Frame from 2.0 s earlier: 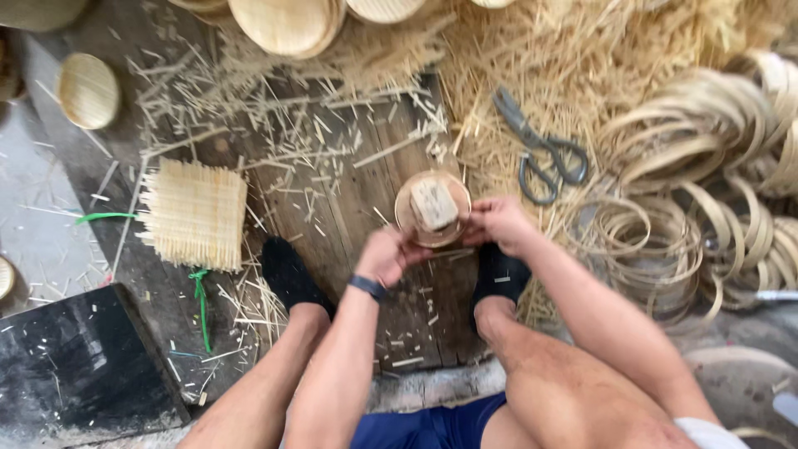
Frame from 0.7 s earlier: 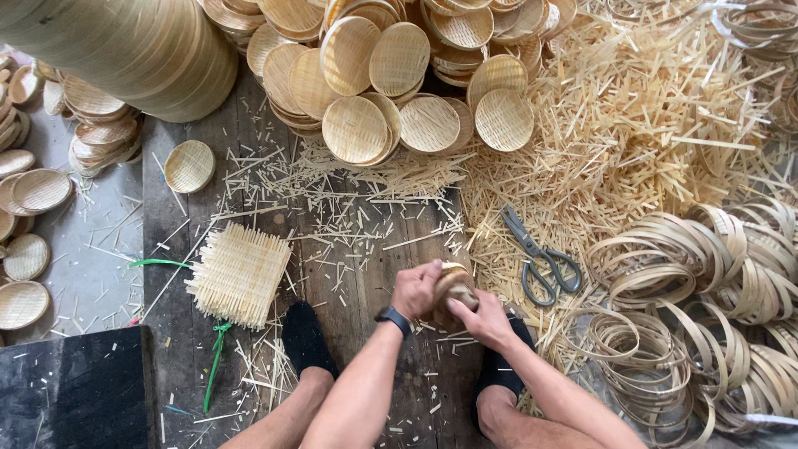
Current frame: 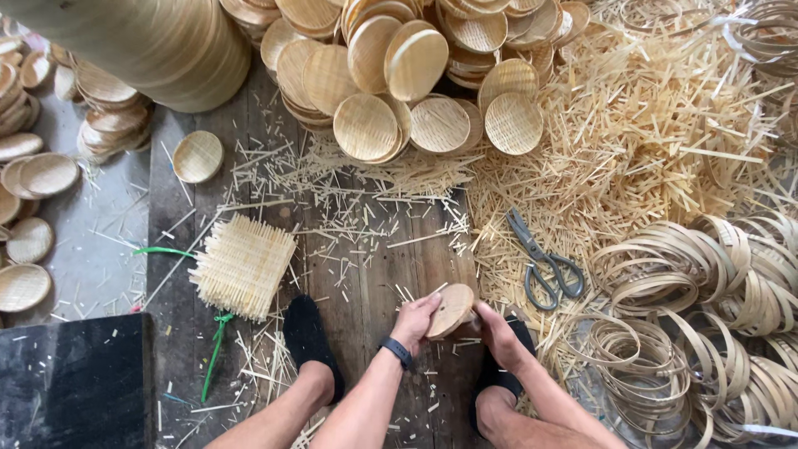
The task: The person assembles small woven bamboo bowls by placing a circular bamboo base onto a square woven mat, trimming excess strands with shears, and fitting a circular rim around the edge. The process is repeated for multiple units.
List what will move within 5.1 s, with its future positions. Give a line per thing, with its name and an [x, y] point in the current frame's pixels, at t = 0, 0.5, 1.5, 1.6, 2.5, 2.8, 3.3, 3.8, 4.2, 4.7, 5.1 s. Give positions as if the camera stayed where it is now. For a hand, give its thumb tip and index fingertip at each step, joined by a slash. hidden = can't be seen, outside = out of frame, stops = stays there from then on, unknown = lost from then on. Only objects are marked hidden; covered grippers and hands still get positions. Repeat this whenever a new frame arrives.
square woven bamboo mat: [244, 266] [244, 266] [440, 283] [442, 281] [462, 285] stops
bamboo rim ring: hidden hidden hidden hidden [613, 347] [545, 293] [498, 329] [486, 347] [469, 311] [453, 274] [453, 253]
left hand: [438, 293]/[446, 296] [316, 276]/[288, 253] [414, 334]/[431, 319] [428, 338]/[436, 316] [388, 273]/[370, 258] [460, 281]/[470, 282] [458, 260]/[470, 268] [419, 232]/[439, 290] [419, 229]/[433, 253] [420, 230]/[417, 243] [410, 227]/[411, 248]
right hand: [483, 307]/[460, 304] [476, 301]/[468, 297] [471, 294]/[478, 285] [466, 293]/[473, 286] [588, 369]/[597, 358] [578, 352]/[579, 346] [482, 285]/[482, 263] [447, 300]/[447, 290] [459, 253]/[463, 244] [491, 232]/[490, 264] [492, 235]/[481, 250]

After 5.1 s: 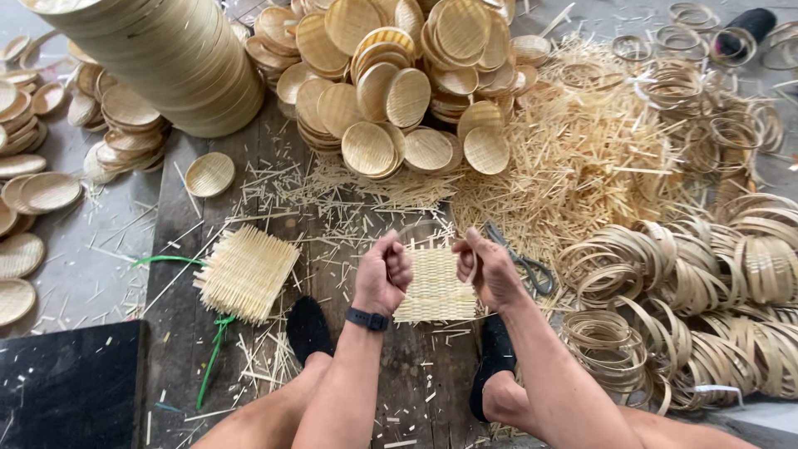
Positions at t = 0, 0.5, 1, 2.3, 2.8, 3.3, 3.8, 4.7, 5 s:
square woven bamboo mat: [433, 284] [433, 284] [433, 284] [444, 278] [465, 270] [468, 269] [470, 270] [460, 273] [457, 267]
bamboo rim ring: [431, 252] [433, 283] [432, 278] [435, 289] [447, 285] stops
left hand: [391, 231]/[393, 249] [404, 282]/[400, 277] [403, 276]/[397, 272] [406, 279]/[399, 277] [443, 253]/[443, 248] [440, 249]/[439, 245] [438, 245]/[436, 245] [433, 253]/[429, 260] [423, 266]/[412, 262]
right hand: [466, 233]/[457, 247] [460, 276]/[464, 272] [462, 276]/[466, 271] [460, 276]/[469, 282] [439, 309]/[436, 321] [439, 304]/[441, 312] [440, 303]/[439, 310] [454, 259]/[461, 264] [423, 256]/[433, 257]

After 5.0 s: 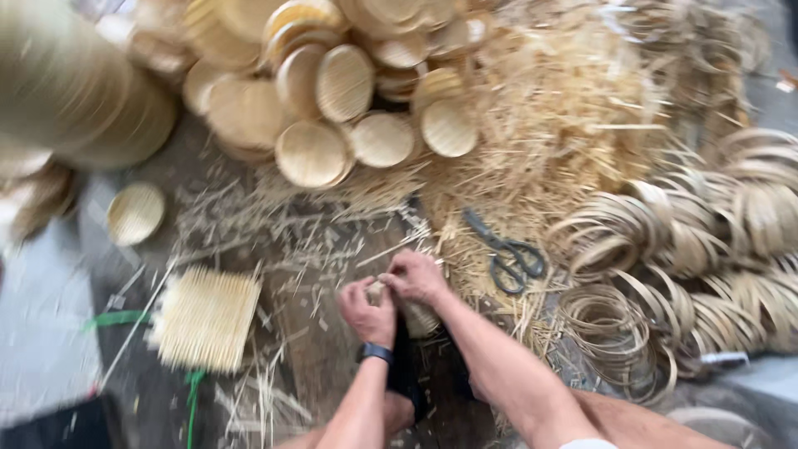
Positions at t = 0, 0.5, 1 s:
square woven bamboo mat: [407, 306] [407, 310] [420, 260]
bamboo rim ring: [407, 306] [407, 310] [421, 261]
left hand: [385, 287]/[372, 286] [376, 300]/[378, 298] [413, 290]/[404, 268]
right hand: [382, 278]/[394, 274] [377, 287]/[392, 282] [533, 251]/[536, 245]

